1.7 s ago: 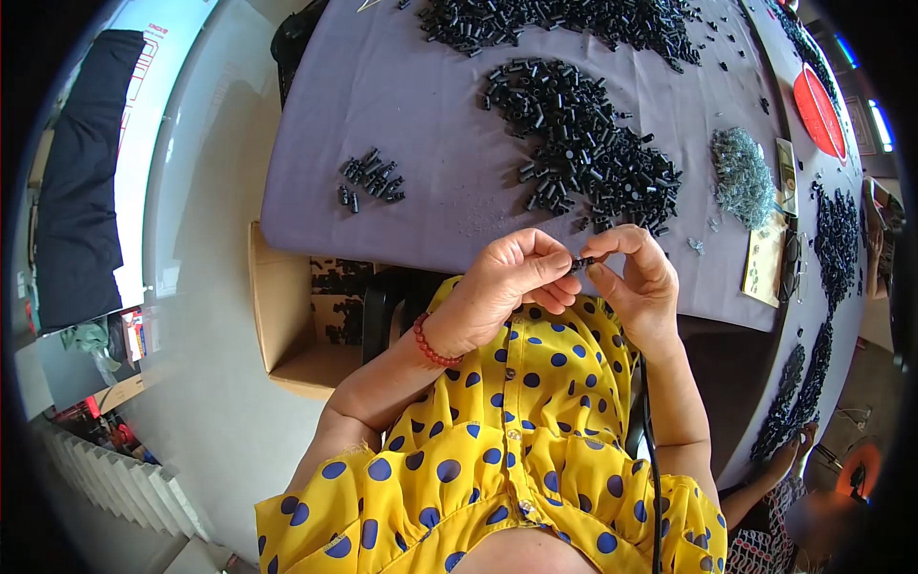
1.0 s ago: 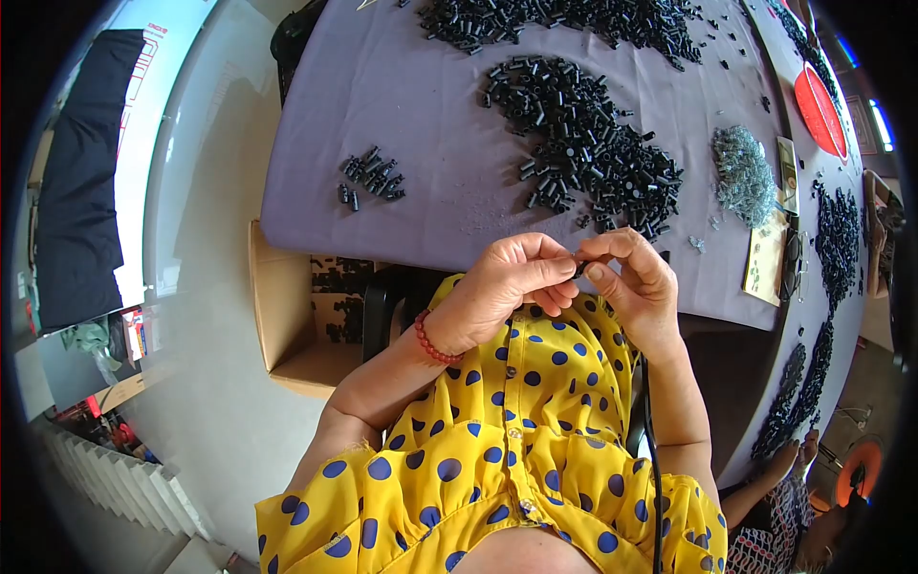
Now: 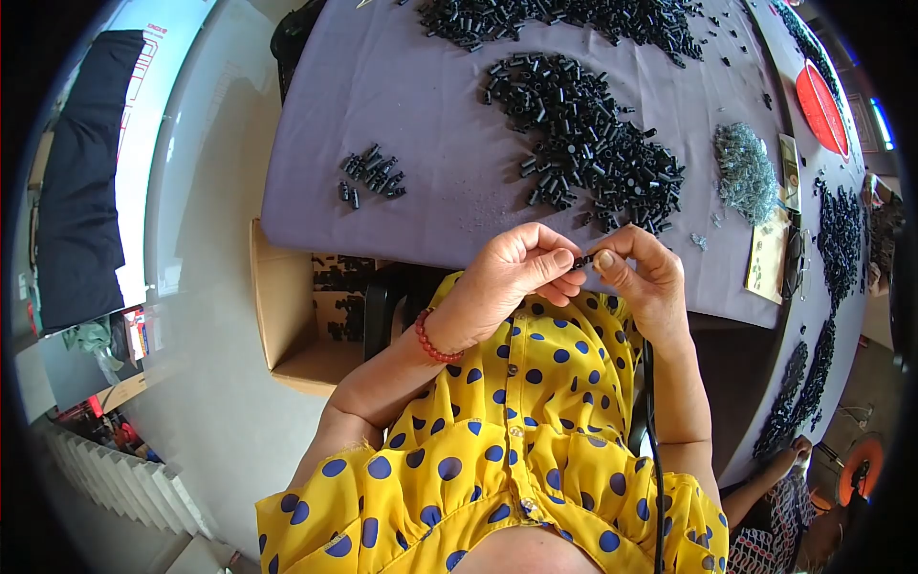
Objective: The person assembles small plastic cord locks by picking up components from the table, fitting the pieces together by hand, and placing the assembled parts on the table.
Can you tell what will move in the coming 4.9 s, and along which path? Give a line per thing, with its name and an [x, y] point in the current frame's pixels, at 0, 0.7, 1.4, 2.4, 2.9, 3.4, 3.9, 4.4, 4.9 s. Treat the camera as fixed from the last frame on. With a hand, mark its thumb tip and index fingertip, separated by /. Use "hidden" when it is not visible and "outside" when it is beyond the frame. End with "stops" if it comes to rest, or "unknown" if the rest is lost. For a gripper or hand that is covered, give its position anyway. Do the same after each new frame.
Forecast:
left hand: [564, 252]/[574, 255] [566, 252]/[573, 255] [569, 257]/[575, 258] [565, 254]/[572, 244] [562, 255]/[573, 236] [563, 248]/[570, 236] [560, 255]/[571, 240] [447, 204]/[437, 170] [408, 194]/[398, 161]
right hand: [594, 258]/[598, 259] [595, 256]/[594, 254] [588, 269]/[594, 255] [571, 269]/[580, 239] [565, 277]/[577, 236] [567, 273]/[580, 239] [562, 278]/[573, 249] [579, 258]/[572, 226] [593, 255]/[580, 233]

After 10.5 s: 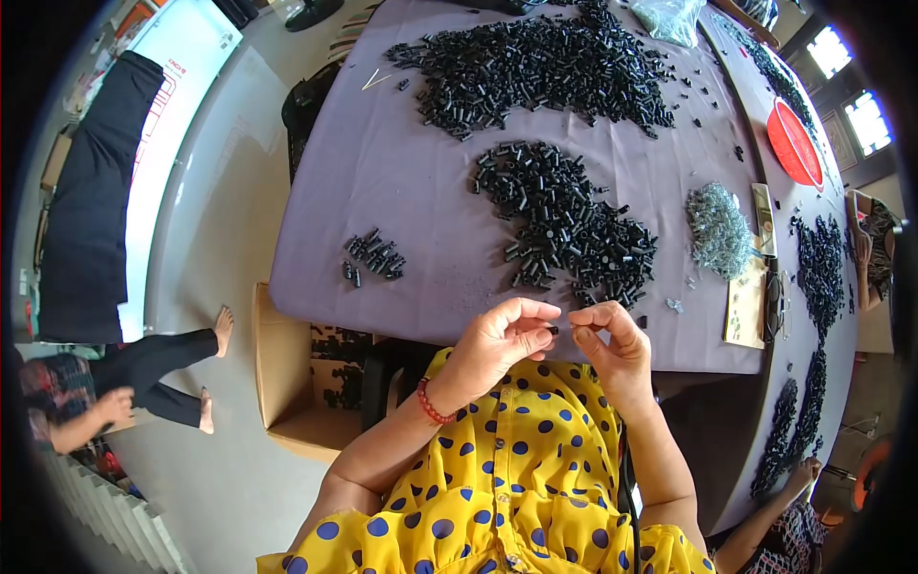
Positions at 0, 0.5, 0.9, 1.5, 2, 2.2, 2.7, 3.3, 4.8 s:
black cord lock plunger: [552, 330] [554, 333] [544, 318] [524, 305] [546, 325] [547, 325] [549, 327] [548, 324] hidden
black cord lock barrel: hidden hidden hidden [558, 304] [570, 317] [568, 321] [566, 319] [572, 321] [562, 323]
left hand: [546, 333]/[555, 315] [547, 336]/[554, 318] [534, 321]/[540, 306] [518, 308]/[520, 292] [538, 328]/[542, 310] stops
right hand: [573, 335]/[574, 318] [573, 333]/[563, 319] [575, 321]/[574, 303] [560, 314]/[557, 302] [575, 318]/[567, 305] [574, 322]/[567, 306] [566, 329]/[566, 313] [577, 327]/[573, 312] [569, 327]/[566, 313]

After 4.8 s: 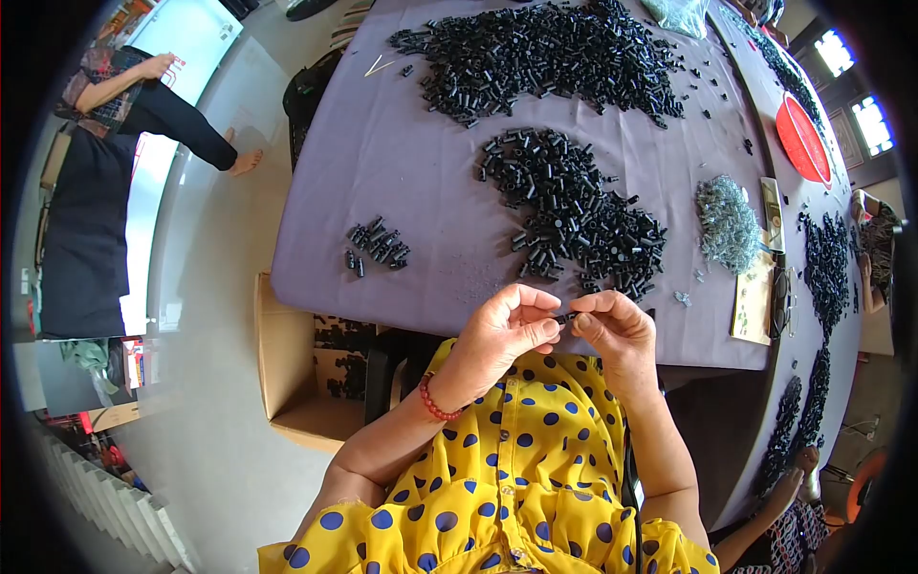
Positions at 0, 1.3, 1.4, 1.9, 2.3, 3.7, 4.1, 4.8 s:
black cord lock barrel: [571, 316] [570, 325] [570, 323] [571, 325] [574, 322] [571, 331] [569, 340] hidden
right hand: [577, 320]/[575, 305] [574, 327]/[574, 318] [574, 328]/[574, 319] [575, 330]/[573, 320] [573, 334]/[574, 314] [555, 347]/[565, 310] [555, 350]/[563, 318] [582, 326]/[576, 311]

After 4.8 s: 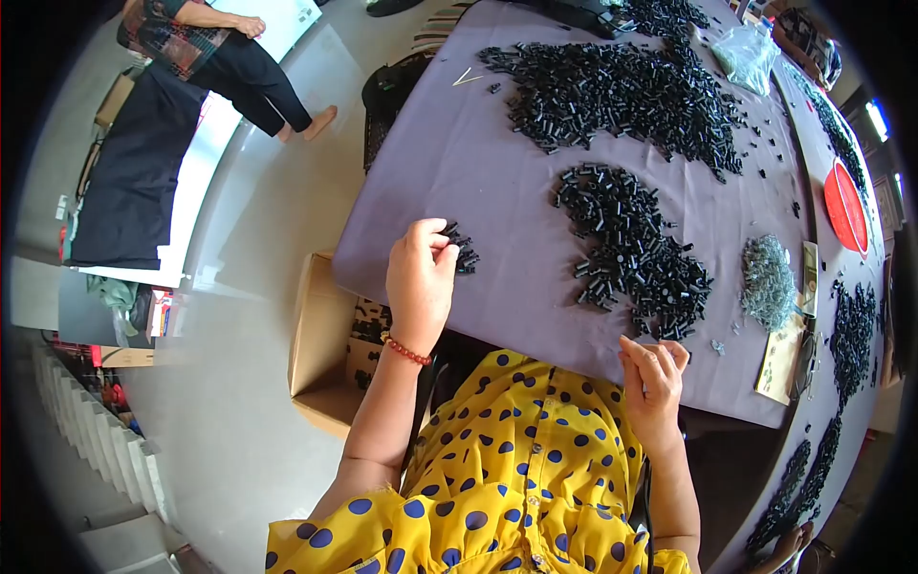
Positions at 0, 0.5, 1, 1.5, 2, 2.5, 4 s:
left hand: [454, 248]/[443, 227] [524, 270]/[524, 251] [619, 329]/[628, 317] [645, 346]/[659, 328] [634, 340]/[646, 328] [662, 374]/[677, 362] [698, 322]/[704, 309]
right hand: [628, 356]/[626, 341] [626, 365]/[624, 348] [659, 368]/[660, 348] [680, 357]/[691, 338] [711, 339]/[721, 319] [730, 322]/[744, 304] [725, 342]/[732, 319]

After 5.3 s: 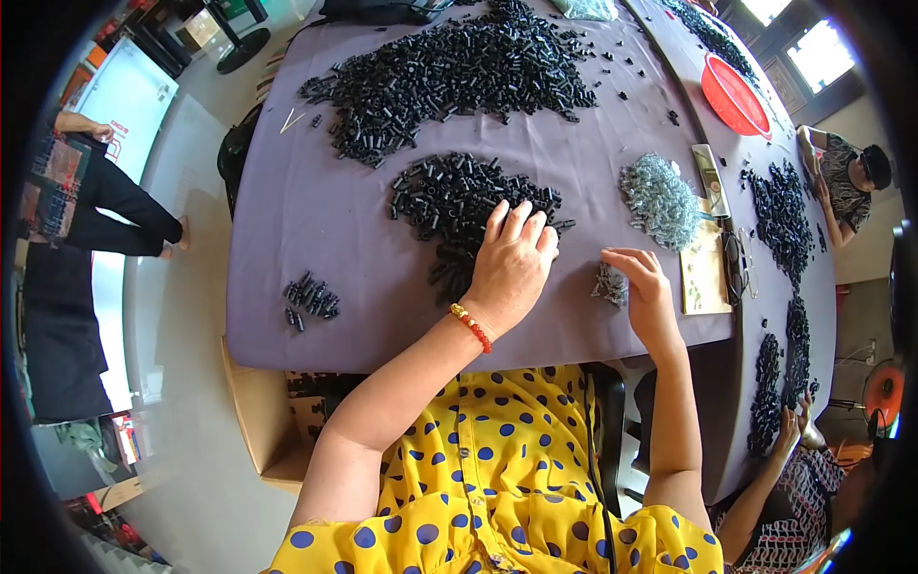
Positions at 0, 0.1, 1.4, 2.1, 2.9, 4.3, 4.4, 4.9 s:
left hand: [553, 252]/[550, 232] [566, 258]/[566, 239] [586, 303]/[600, 275] [582, 303]/[587, 279] [575, 304]/[582, 282] [512, 300]/[527, 274] [526, 309]/[538, 285] [500, 304]/[504, 287]
right hand: [636, 286]/[611, 251] [646, 287]/[627, 251] [633, 321]/[620, 286] [623, 322]/[606, 286] [625, 325]/[610, 290] [591, 346]/[572, 319] [579, 348]/[558, 322] [563, 307]/[549, 269]

